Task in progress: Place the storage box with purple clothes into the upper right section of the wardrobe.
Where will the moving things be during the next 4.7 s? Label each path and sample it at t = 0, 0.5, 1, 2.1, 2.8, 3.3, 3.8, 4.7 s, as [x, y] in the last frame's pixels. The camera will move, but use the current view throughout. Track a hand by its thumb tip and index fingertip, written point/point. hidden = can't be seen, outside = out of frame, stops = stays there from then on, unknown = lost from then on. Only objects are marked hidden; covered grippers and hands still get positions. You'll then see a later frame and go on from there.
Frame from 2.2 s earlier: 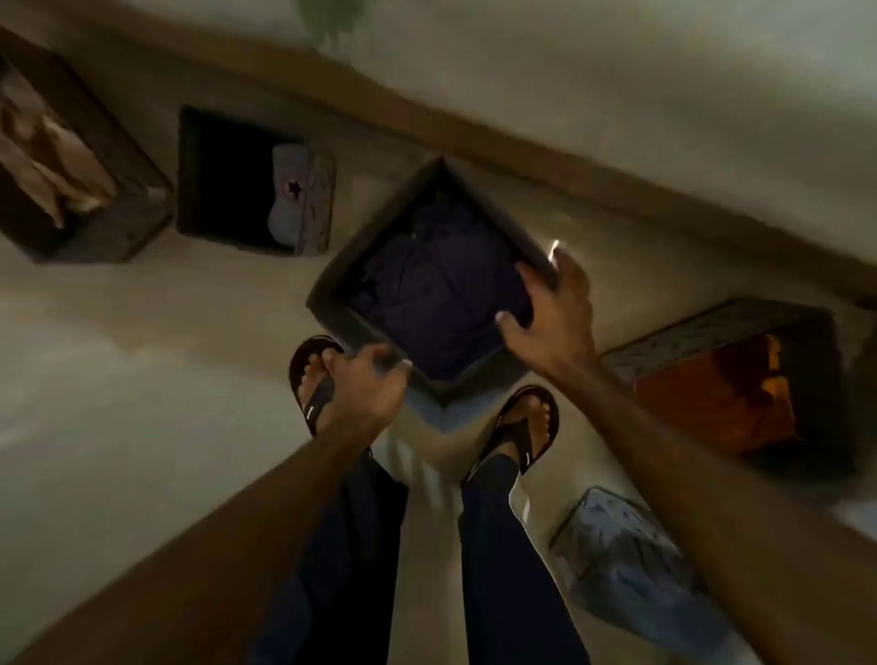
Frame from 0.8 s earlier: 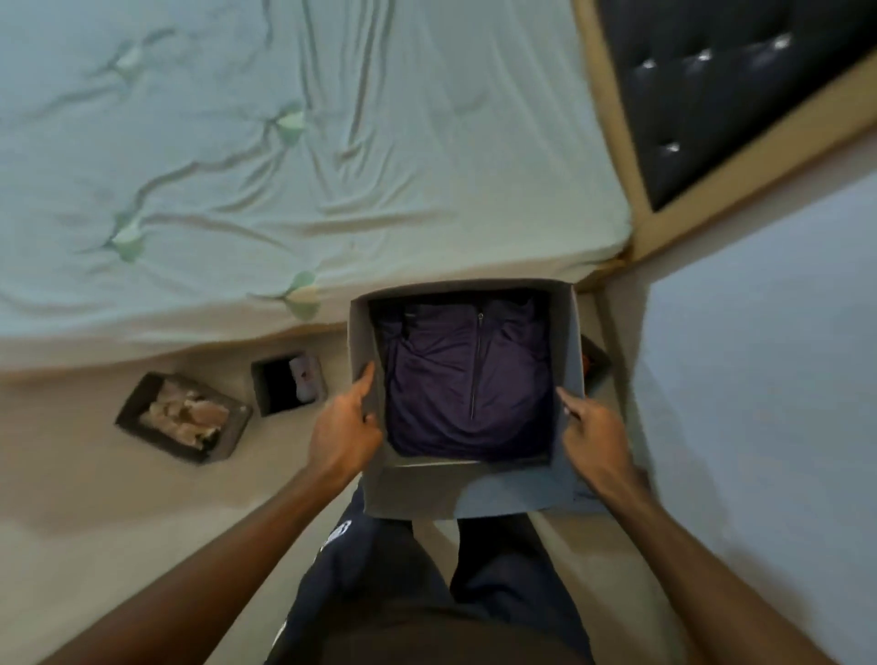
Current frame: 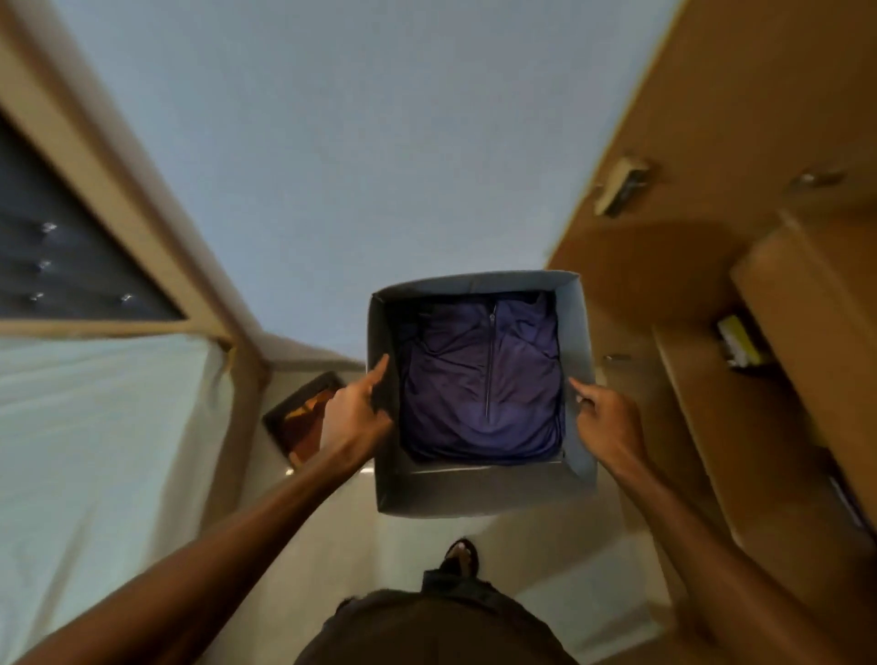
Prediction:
storage box with purple clothes: [480, 388] [778, 350] outside outside outside outside outside outside
left hand: [383, 414]/[384, 352] [650, 309]/[673, 267] outside outside outside outside outside [696, 323]/[698, 309]
right hand: [588, 405]/[573, 378] outside outside outside outside outside outside [783, 351]/[784, 333]

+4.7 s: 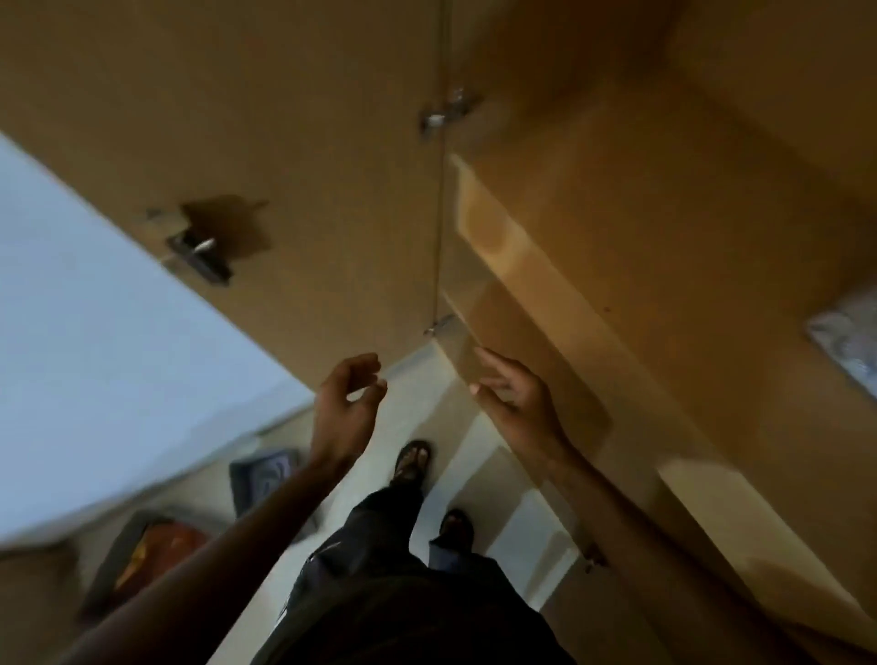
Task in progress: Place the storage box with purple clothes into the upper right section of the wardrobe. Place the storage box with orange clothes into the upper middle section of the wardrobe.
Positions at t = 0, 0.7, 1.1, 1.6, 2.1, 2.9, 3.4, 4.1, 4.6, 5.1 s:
storage box with orange clothes: [151, 555] [151, 555] [151, 555] [151, 555] [159, 574] outside outside [365, 484] [536, 340] [665, 266]
left hand: [379, 384]/[379, 361] outside outside outside [133, 630]/[147, 627] outside outside [213, 493]/[236, 448] [415, 273]/[445, 241] [598, 167]/[618, 168]
right hand: [474, 385]/[477, 350] [47, 647]/[27, 608] outside [97, 593]/[98, 575] [187, 539]/[188, 529] [119, 613]/[122, 588] outside/[174, 651] [475, 579]/[488, 509] [654, 440]/[676, 387] [791, 317]/[774, 300]

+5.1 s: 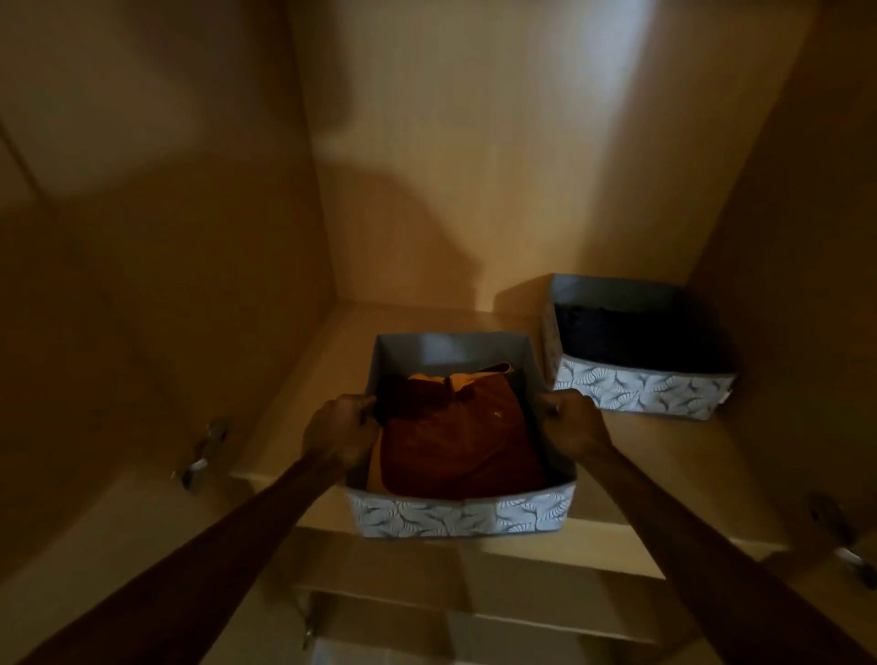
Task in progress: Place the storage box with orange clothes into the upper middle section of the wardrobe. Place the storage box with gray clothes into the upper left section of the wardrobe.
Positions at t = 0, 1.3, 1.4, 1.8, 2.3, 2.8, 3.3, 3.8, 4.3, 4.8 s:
storage box with orange clothes: [459, 435] [472, 332] stops
left hand: [367, 416]/[379, 404] [409, 421]/[414, 343] [416, 412]/[409, 335] [416, 412]/[404, 343] [414, 387]/[404, 340] [389, 437]/[389, 417] outside/[336, 653] outside unknown
right hand: [548, 420]/[532, 415] [502, 413]/[510, 339] [494, 413]/[503, 339] [490, 409]/[498, 336] [488, 405]/[497, 343] [454, 456]/[461, 416] [427, 608]/[404, 566] outside outside outside

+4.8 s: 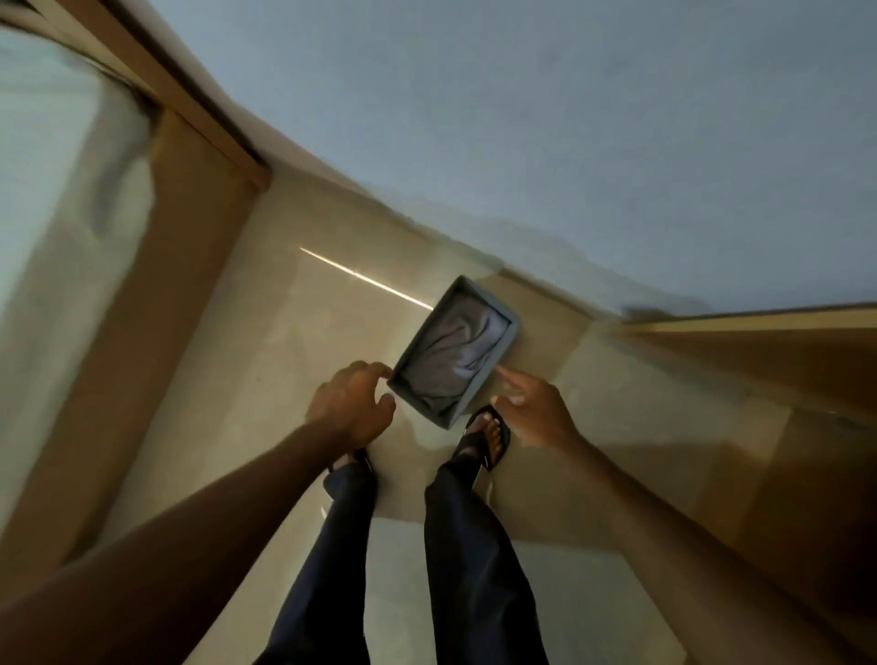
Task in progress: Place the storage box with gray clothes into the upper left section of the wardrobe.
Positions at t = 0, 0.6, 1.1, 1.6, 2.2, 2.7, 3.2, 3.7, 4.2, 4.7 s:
storage box with gray clothes: [454, 351] [460, 345] [437, 393] [479, 532] outside hidden hidden hidden hidden hidden
left hand: [393, 393]/[391, 369] [421, 354]/[417, 350] [390, 423]/[391, 412] outside/[370, 615] unknown
right hand: [497, 397]/[497, 363] [471, 387]/[476, 371] [485, 426]/[482, 406] outside/[592, 662] unknown

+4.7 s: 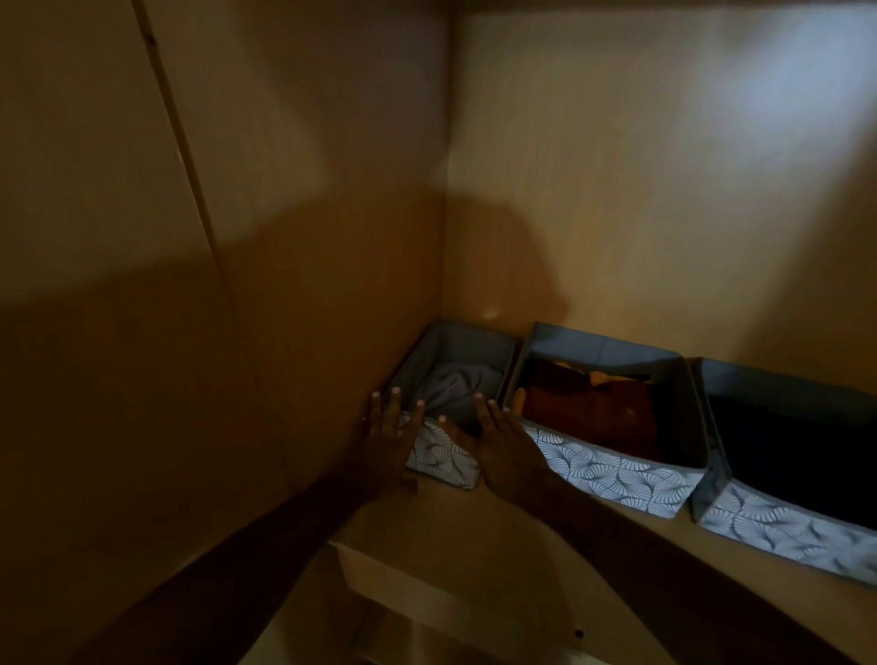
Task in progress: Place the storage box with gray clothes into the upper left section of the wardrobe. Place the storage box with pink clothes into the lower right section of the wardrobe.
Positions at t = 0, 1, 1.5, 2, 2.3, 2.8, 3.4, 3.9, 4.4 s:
storage box with gray clothes: [452, 400] [462, 376] [455, 381] stops
left hand: [423, 520]/[409, 405] [441, 442]/[424, 371] [388, 472]/[390, 452] outside outside unknown
right hand: [454, 454]/[446, 411] [468, 421]/[460, 382] [472, 489]/[479, 445] outside/[410, 631] outside unknown

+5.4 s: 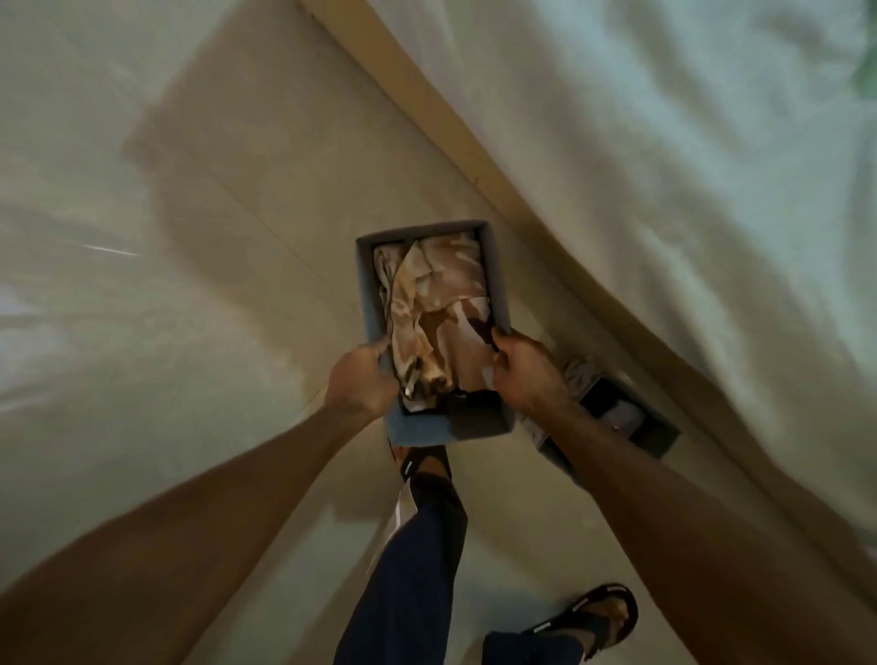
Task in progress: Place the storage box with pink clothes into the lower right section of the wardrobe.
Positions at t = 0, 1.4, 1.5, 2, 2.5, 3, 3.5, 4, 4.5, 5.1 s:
storage box with pink patterned clothes: [436, 329] outside outside hidden hidden hidden hidden hidden hidden hidden

